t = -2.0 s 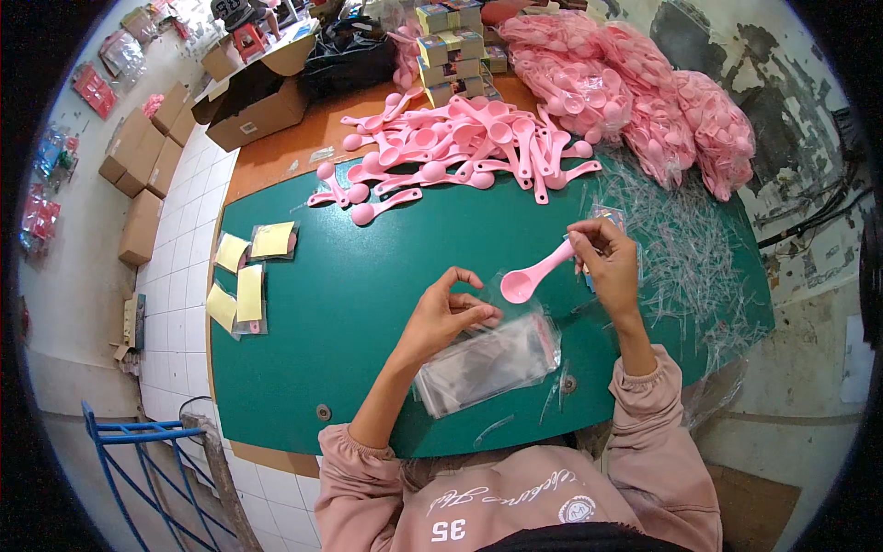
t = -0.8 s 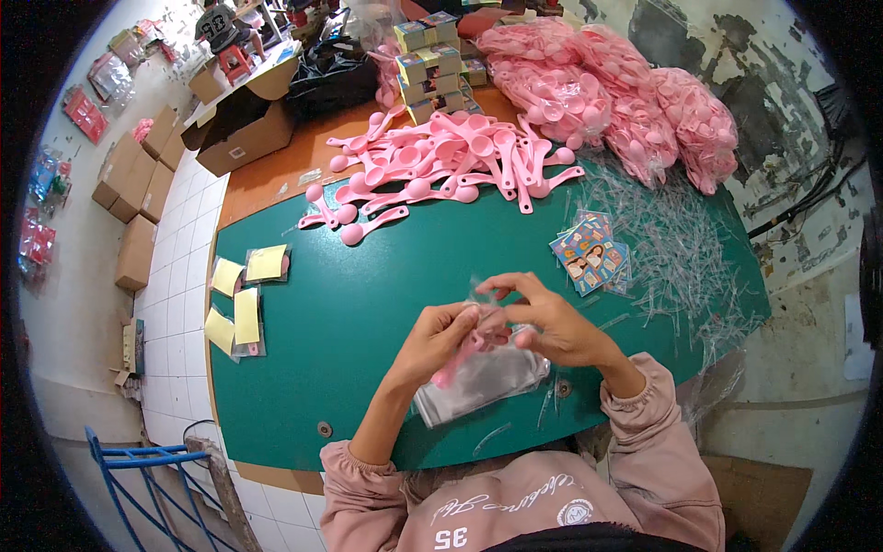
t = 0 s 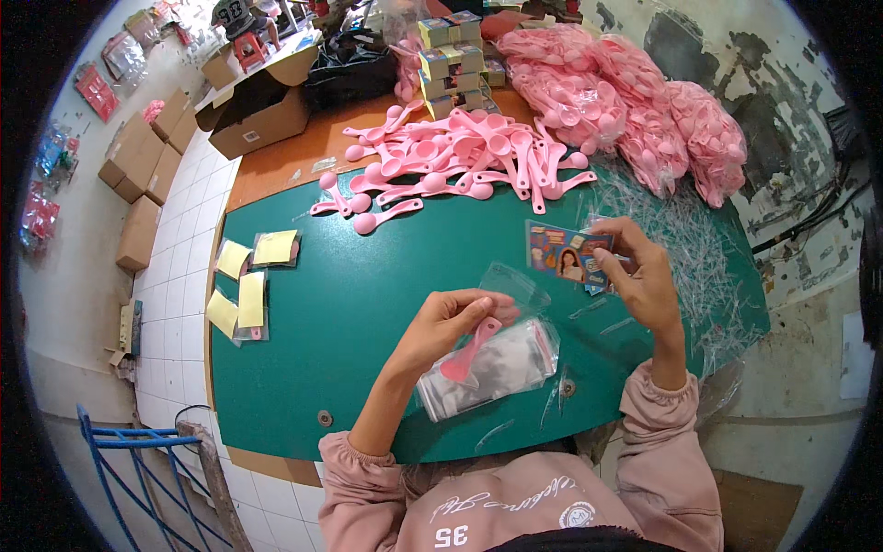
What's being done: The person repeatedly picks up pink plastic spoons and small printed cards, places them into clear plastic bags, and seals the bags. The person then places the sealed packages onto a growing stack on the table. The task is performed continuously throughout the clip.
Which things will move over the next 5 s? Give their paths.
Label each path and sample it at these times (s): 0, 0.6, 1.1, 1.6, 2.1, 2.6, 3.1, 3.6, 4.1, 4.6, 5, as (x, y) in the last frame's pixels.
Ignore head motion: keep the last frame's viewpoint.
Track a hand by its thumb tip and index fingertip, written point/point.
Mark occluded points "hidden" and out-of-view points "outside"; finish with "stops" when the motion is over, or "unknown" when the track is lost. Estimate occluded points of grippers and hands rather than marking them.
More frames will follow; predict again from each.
pink plastic spoon: (469, 351) (466, 366) (494, 336) (505, 290) (498, 313) (504, 320) (510, 328) (512, 339) (514, 348) (512, 350) (503, 356)
clear plastic bag: (486, 328) (482, 353) (501, 327) (512, 289) (485, 290) (481, 305) (490, 304) (492, 315) (491, 318) (488, 321) (480, 324)
printed card with yellow back: (567, 254) (527, 328) (499, 318) (506, 278) (486, 276) (481, 299) (487, 294) (489, 305) (489, 311) (485, 315) (478, 317)
left hand: (491, 298)/(508, 302) (506, 316)/(519, 315) (475, 340)/(474, 282) (461, 327)/(437, 284) (466, 357)/(450, 316) (469, 353)/(467, 315) (473, 345)/(497, 337) (480, 368)/(479, 334) (486, 364)/(475, 360) (479, 360)/(463, 358) (465, 360)/(454, 325)
right hand: (603, 248)/(601, 233) (549, 300)/(537, 280) (532, 309)/(542, 301) (528, 298)/(535, 287) (481, 362)/(481, 345) (484, 381)/(487, 369) (670, 265)/(670, 240) (525, 359)/(523, 346) (521, 345)/(525, 346) (520, 344)/(526, 340) (518, 349)/(513, 325)

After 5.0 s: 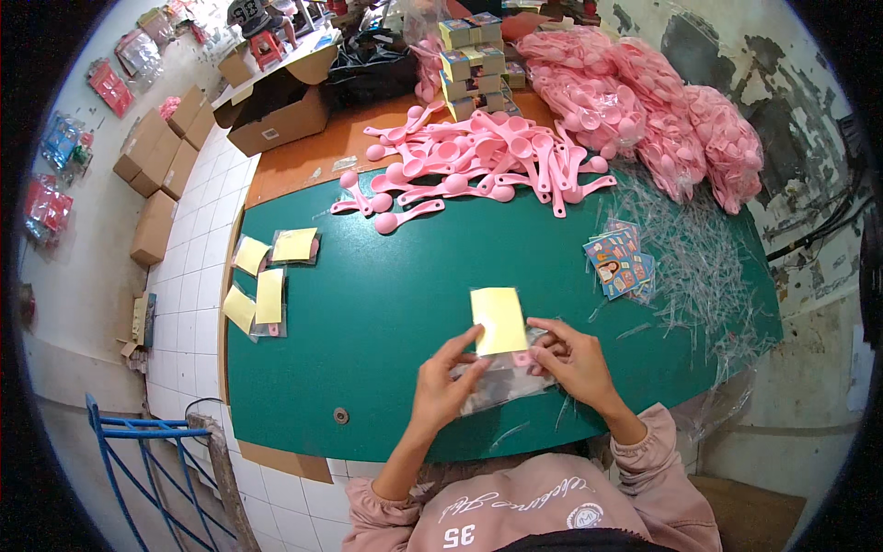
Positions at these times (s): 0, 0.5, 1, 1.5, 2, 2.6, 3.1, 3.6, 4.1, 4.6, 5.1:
pink plastic spoon: (521, 359) (302, 290) stops
clear plastic bag: (499, 327) (279, 283) stops
printed card with yellow back: (498, 320) (276, 279) stops
pink plastic spoon: (407, 215) (421, 212) (514, 262) (568, 298) (547, 300) (503, 355) (495, 358) (505, 363) (518, 365) (522, 326) (519, 284)
clear plastic bag: hidden hidden (513, 362) (496, 332) (492, 332) (503, 342) (507, 325) (515, 345) (522, 352) (532, 309) (502, 267)
printed card with yellow back: (613, 257) (613, 257) (613, 257) (613, 257) (613, 257) (613, 257) (620, 258) (585, 319) (544, 343) (532, 301) (500, 252)
left hand: (482, 362)/(471, 326) (465, 345)/(454, 325) (511, 345)/(510, 330) (514, 323)/(506, 301) (508, 320)/(505, 290) (508, 318)/(531, 325) (491, 298)/(522, 299) (524, 321)/(542, 324) (536, 338)/(532, 282) (487, 333)/(490, 288) (485, 318)/(471, 288)
right hand: (534, 352)/(529, 328) (445, 240)/(432, 224) (540, 267)/(530, 255) (594, 285)/(595, 270) (571, 287)/(574, 265) (562, 336)/(533, 305) (633, 273)/(642, 257) (615, 294)/(597, 275) (548, 342)/(544, 322) (559, 308)/(571, 308) (520, 343)/(509, 311)

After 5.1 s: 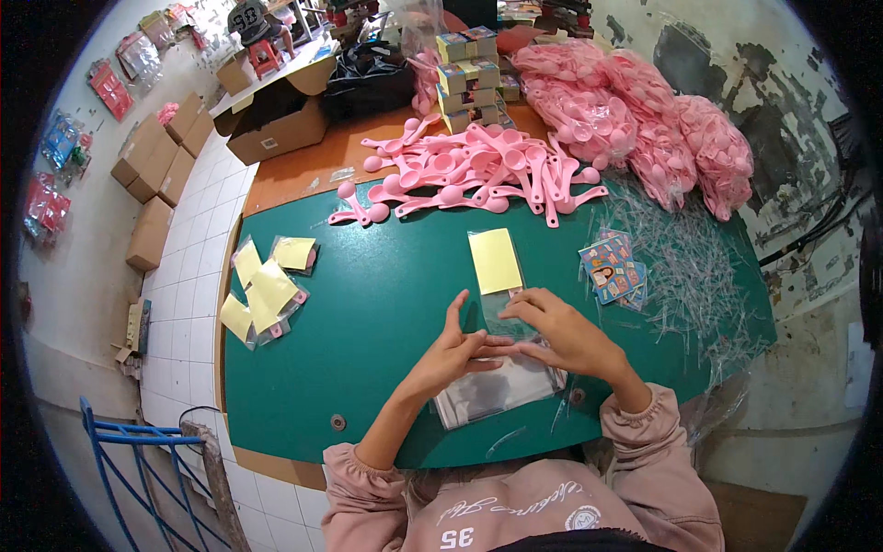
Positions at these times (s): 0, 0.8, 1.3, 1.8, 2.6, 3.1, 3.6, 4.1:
pink plastic spoon: (515, 293) (510, 312) (512, 307) (518, 313) (516, 319) (306, 310) (278, 337) (278, 337)
clear plastic bag: (498, 276) (498, 291) (497, 289) (501, 284) (498, 288) (284, 288) (267, 309) (267, 309)
printed card with yellow back: (495, 261) (498, 276) (496, 274) (500, 277) (497, 281) (281, 286) (266, 303) (266, 303)
pink plastic spoon: (355, 201) (355, 201) (355, 201) (355, 201) (355, 201) (355, 201) (340, 203) (523, 286)
pink plastic spoon: (360, 215) (360, 215) (360, 215) (360, 215) (360, 215) (360, 215) (357, 218) (521, 297)
left hand: (481, 326)/(467, 297) (486, 325)/(463, 285) (483, 324)/(497, 316) (493, 333)/(484, 320) (486, 328)/(484, 307) (281, 326)/(264, 302) (359, 225)/(354, 199) (487, 292)/(492, 260)
right hand: (516, 350)/(504, 319) (536, 352)/(539, 340) (543, 332)/(540, 298) (527, 322)/(531, 315) (526, 313)/(521, 295) (722, 223)/(723, 224) (678, 302)/(675, 271) (541, 311)/(539, 280)

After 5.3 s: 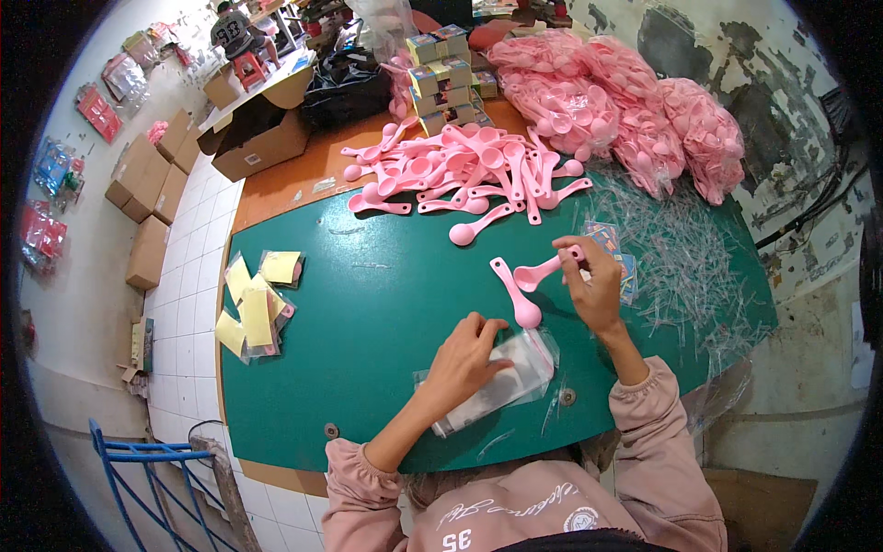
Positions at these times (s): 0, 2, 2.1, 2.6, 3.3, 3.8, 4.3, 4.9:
pink plastic spoon: (546, 269) (507, 325) (495, 341) (467, 370) (473, 375) (472, 378) (476, 390) (463, 392)
clear plastic bag: (497, 375) (489, 354) (488, 355) (484, 338) (487, 357) (491, 363) (499, 374) (489, 371)
printed card with yellow back: (604, 246) (604, 246) (604, 246) (588, 260) (567, 286) (559, 289) (532, 357) (506, 359)
left hand: (503, 351)/(506, 325) (494, 333)/(505, 342) (494, 332)/(511, 338) (471, 307)/(498, 315) (488, 318)/(512, 322) (494, 321)/(516, 328) (508, 348)/(516, 348) (503, 362)/(517, 328)
right hand: (562, 253)/(558, 247) (526, 293)/(544, 280) (517, 301)/(532, 290) (574, 281)/(582, 259) (596, 270)/(592, 248) (574, 293)/(567, 273) (544, 333)/(545, 315) (519, 343)/(533, 325)

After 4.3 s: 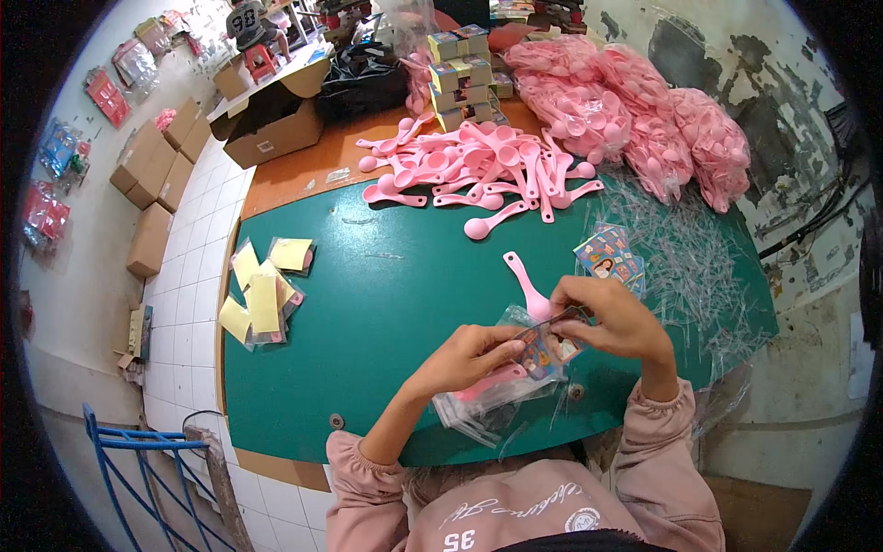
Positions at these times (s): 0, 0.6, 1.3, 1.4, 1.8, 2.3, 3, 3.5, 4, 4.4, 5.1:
pink plastic spoon: (490, 381) (478, 382) (500, 344) (503, 345) (500, 285) (493, 297) (485, 312) (494, 317) stops
clear plastic bag: (510, 367) (500, 364) (508, 331) (508, 330) (511, 281) (481, 283) (472, 289) (484, 294) (482, 292) stops
printed card with yellow back: (546, 349) (520, 352) (518, 321) (515, 319) (505, 272) (477, 269) (472, 274) (484, 279) (479, 285) stops
left hand: (520, 342)/(527, 343) (514, 356)/(527, 323) (463, 345)/(463, 293) (468, 349)/(468, 295) (461, 320)/(441, 283) (464, 331)/(457, 300) (451, 320)/(464, 304) (459, 325)/(473, 309) (469, 327)/(467, 326) (464, 326)/(458, 327) (464, 331)/(459, 327)
right hand: (557, 327)/(558, 309) (532, 336)/(546, 319) (535, 321)/(544, 317) (534, 321)/(540, 314) (522, 292)/(525, 272) (485, 352)/(481, 332) (655, 251)/(652, 247) (506, 339)/(503, 315) (513, 320)/(516, 312) (504, 315)/(504, 316) (504, 313)/(506, 305)

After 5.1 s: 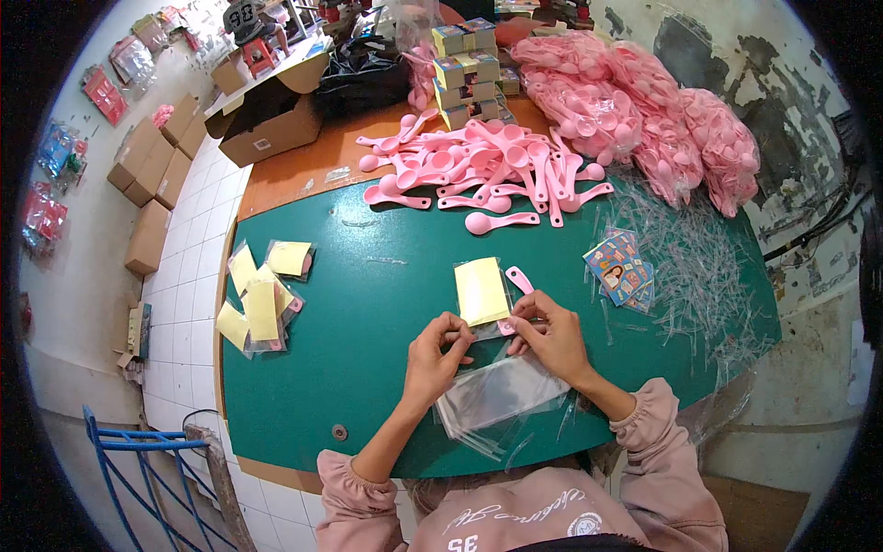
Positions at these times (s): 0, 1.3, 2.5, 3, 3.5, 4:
pink plastic spoon: (506, 326) (333, 276) stops
clear plastic bag: (483, 298) (321, 255) stops
printed card with yellow back: (481, 291) (318, 250) stops
pink plastic spoon: (523, 283) (566, 319) (536, 330) (494, 375) (489, 373) (498, 382)
printed card with yellow back: (615, 265) (615, 265) (615, 265) (615, 265) (623, 260) (573, 328)
left hand: (470, 338)/(465, 334) (499, 339)/(497, 320) (516, 326)/(523, 309) (493, 307)/(518, 315) (495, 302)/(516, 307) (524, 320)/(533, 323)
right hand: (512, 321)/(514, 312) (558, 293)/(569, 277) (548, 292)/(562, 274) (563, 324)/(553, 298) (649, 259)/(654, 244) (586, 314)/(568, 296)

